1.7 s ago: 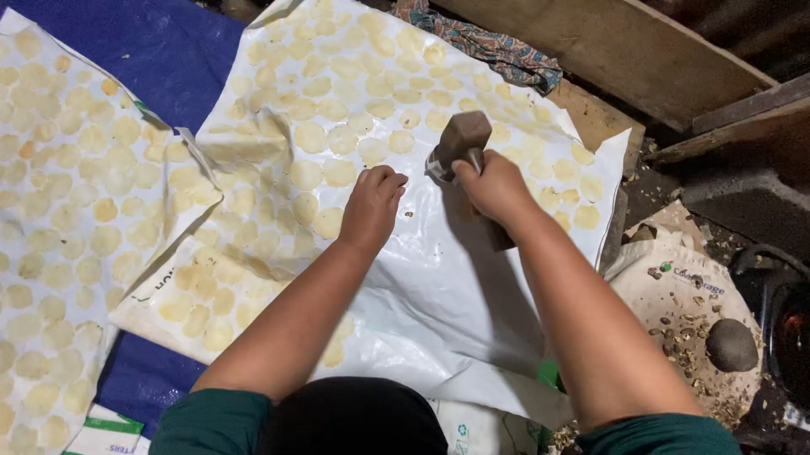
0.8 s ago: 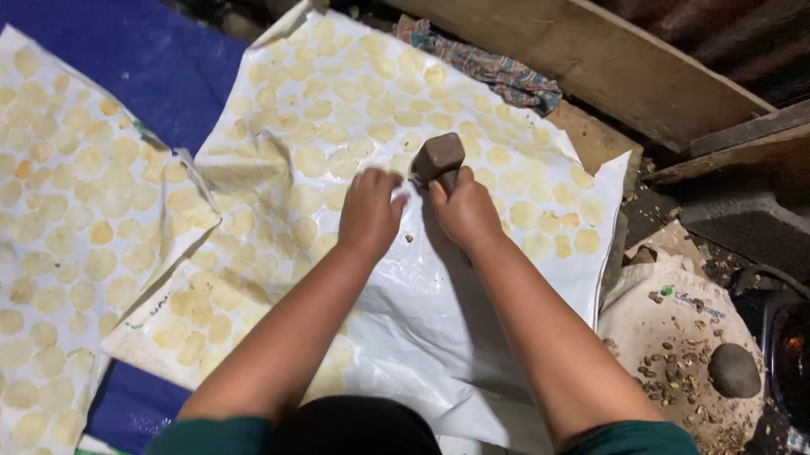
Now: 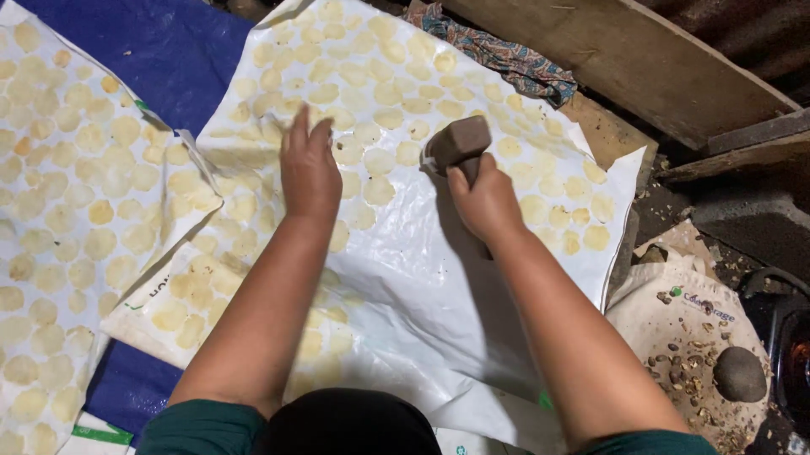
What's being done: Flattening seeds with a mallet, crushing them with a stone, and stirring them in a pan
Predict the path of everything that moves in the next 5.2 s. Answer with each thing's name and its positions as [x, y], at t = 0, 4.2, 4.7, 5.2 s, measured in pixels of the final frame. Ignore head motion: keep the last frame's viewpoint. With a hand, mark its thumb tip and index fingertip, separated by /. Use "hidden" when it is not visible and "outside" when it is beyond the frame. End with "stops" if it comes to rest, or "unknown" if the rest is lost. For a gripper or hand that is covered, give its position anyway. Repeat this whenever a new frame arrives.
mallet with dark wooden handle: [466, 162] [441, 240] stops
right hand: [451, 169]/[470, 176] outside [803, 452]/outside [672, 372]/[668, 357]

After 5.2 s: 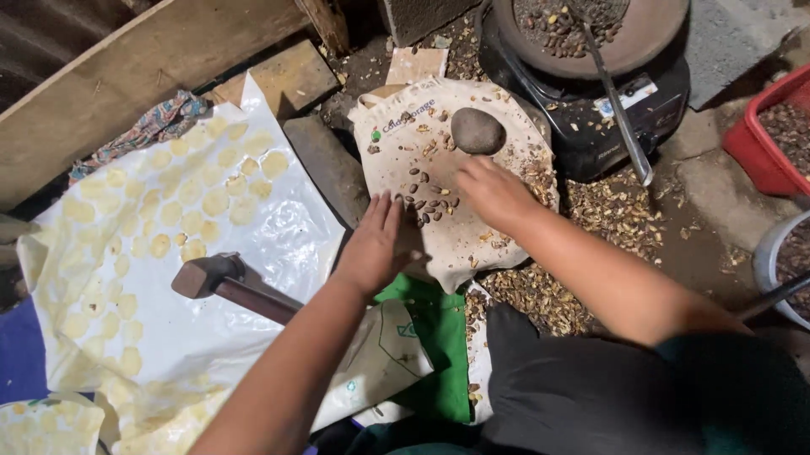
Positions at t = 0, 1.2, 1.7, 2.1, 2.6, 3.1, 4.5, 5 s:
round grey stone: [477, 131] [446, 150] [443, 156] [424, 154] [438, 141] [431, 160] [428, 161] [407, 159]
left hand: [415, 260]/[397, 202] [447, 188]/[439, 173] [432, 184]/[430, 177] [432, 189]/[423, 168] [421, 185]/[422, 176] [422, 187]/[419, 180] [428, 193]/[418, 184] [418, 188]/[416, 173]
right hand: [468, 190]/[459, 181] [460, 178]/[462, 146] [454, 177]/[459, 152] [444, 181]/[445, 149] [445, 166]/[454, 140] [449, 178]/[445, 152] [443, 175]/[451, 154] [438, 168]/[429, 144]

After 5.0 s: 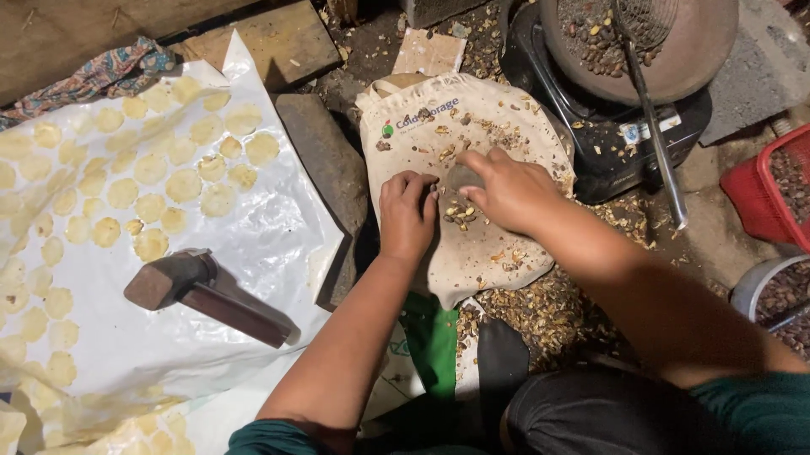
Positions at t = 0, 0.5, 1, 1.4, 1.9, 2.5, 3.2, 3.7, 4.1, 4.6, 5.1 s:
round grey stone: [466, 179] [470, 197] [469, 172] [466, 197] [463, 171] [453, 173] [464, 198] [458, 173] [487, 157] [548, 154] [548, 154]
left hand: [437, 196]/[436, 179] [445, 198]/[440, 191] [430, 195]/[430, 183] [441, 197]/[436, 191] [436, 197]/[428, 187] [434, 199]/[426, 187] [437, 202]/[429, 196] [443, 204]/[432, 194] [440, 205]/[430, 195] [495, 277]/[502, 259] [493, 282]/[488, 258]
right hand: [472, 180]/[461, 150] [472, 211]/[473, 181] [470, 185]/[472, 157] [466, 205]/[464, 175] [465, 180]/[467, 152] [450, 193]/[448, 161] [463, 209]/[460, 180] [456, 189]/[460, 160] [483, 185]/[473, 149] [469, 201]/[474, 201] [531, 198]/[533, 189]

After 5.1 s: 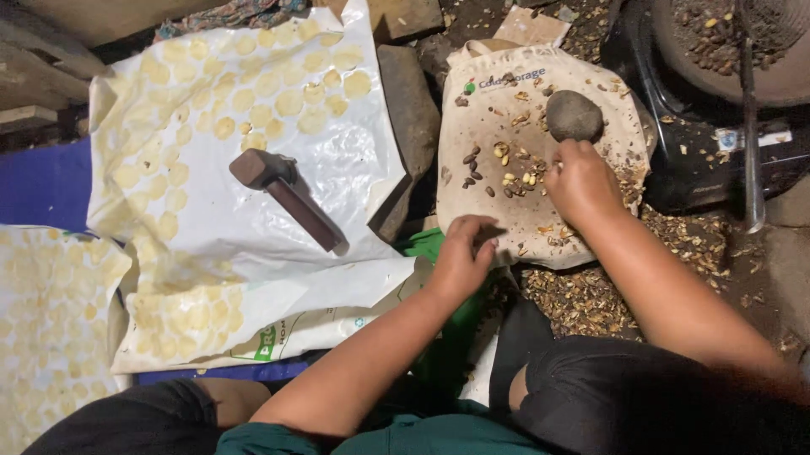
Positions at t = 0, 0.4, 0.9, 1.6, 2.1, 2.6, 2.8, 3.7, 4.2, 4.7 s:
handful of peeled yellow seeds: hidden hidden hidden hidden hidden hidden hidden [499, 166] [532, 179] [520, 185]
left hand: [494, 245]/[493, 221] [466, 204]/[440, 169] [492, 198]/[496, 182] [499, 179]/[495, 175] [476, 245]/[484, 244] [475, 241]/[481, 260] [475, 243]/[481, 259] [480, 234]/[487, 239] [481, 167]/[489, 161] [491, 157]/[492, 150]
right hand: [554, 175]/[559, 167] [552, 186]/[557, 181] [529, 188]/[521, 183] [524, 196]/[524, 190] [533, 186]/[537, 184] [518, 177]/[516, 172] [518, 183]/[517, 175] [502, 177]/[498, 167] [526, 193]/[525, 183] [520, 201]/[517, 198]

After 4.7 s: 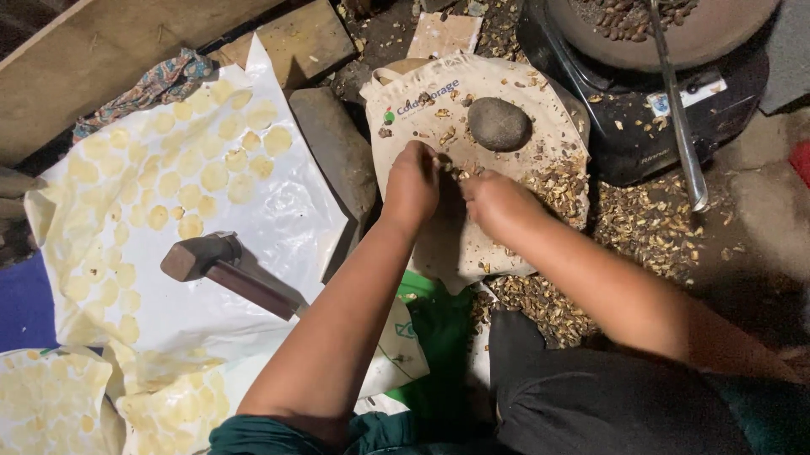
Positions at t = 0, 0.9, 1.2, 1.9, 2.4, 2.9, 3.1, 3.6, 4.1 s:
mallet with dark wooden handle: [221, 272] [221, 272] [221, 272] [209, 284] [51, 280] [130, 237] [127, 262] [122, 273] [142, 256]
handful of peeled yellow seeds: [467, 193] [447, 208] [380, 242] hidden hidden hidden hidden hidden hidden
left hand: [433, 168]/[433, 160] [418, 172]/[462, 175] [391, 212]/[389, 233] [105, 302]/[123, 287] [167, 259]/[162, 259] [154, 282]/[149, 278] [148, 285]/[144, 275] [135, 278]/[136, 274] [144, 294]/[137, 291]
right hand: [473, 206]/[471, 203] [475, 182]/[466, 173] [524, 192]/[521, 173] [209, 292]/[233, 266] [63, 291]/[83, 279] [132, 256]/[157, 227] [128, 273]/[147, 244] [126, 276]/[133, 247] [144, 266]/[160, 240]

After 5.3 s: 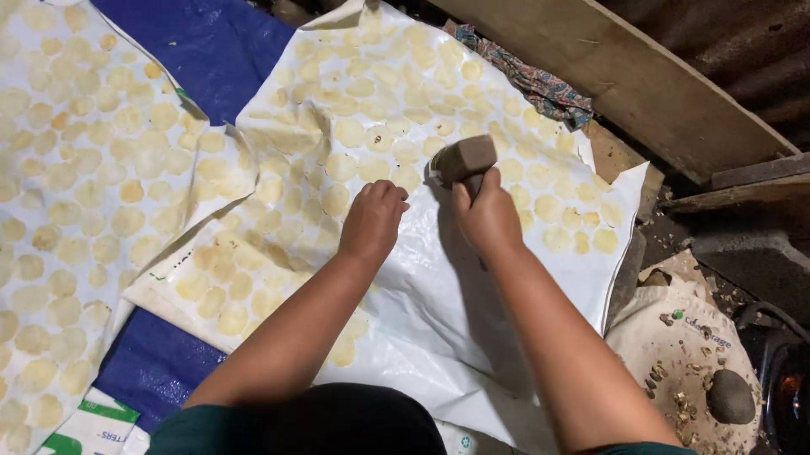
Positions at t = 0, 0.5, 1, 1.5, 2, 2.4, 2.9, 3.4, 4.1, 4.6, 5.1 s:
mallet with dark wooden handle: [470, 174] [525, 145] [484, 177] [474, 188] [445, 202] [454, 210] [463, 199] [458, 207] [460, 170] [546, 303] [566, 318]
left hand: [407, 206]/[405, 201] [432, 177]/[434, 154] [398, 215]/[398, 205] [418, 210]/[410, 203] [399, 207]/[402, 197] [393, 215]/[405, 204] [407, 206]/[410, 184] [393, 211]/[401, 206] [422, 212]/[403, 174] [439, 216]/[418, 174] [486, 213]/[498, 172]
right hand: [460, 187]/[484, 184] [494, 161]/[515, 159] [470, 187]/[493, 184] [462, 196]/[485, 199] [440, 216]/[466, 209] [444, 218]/[470, 213] [453, 215]/[476, 203] [449, 214]/[471, 214] [445, 177]/[467, 179] [535, 313]/[553, 314] [558, 329]/[587, 317]

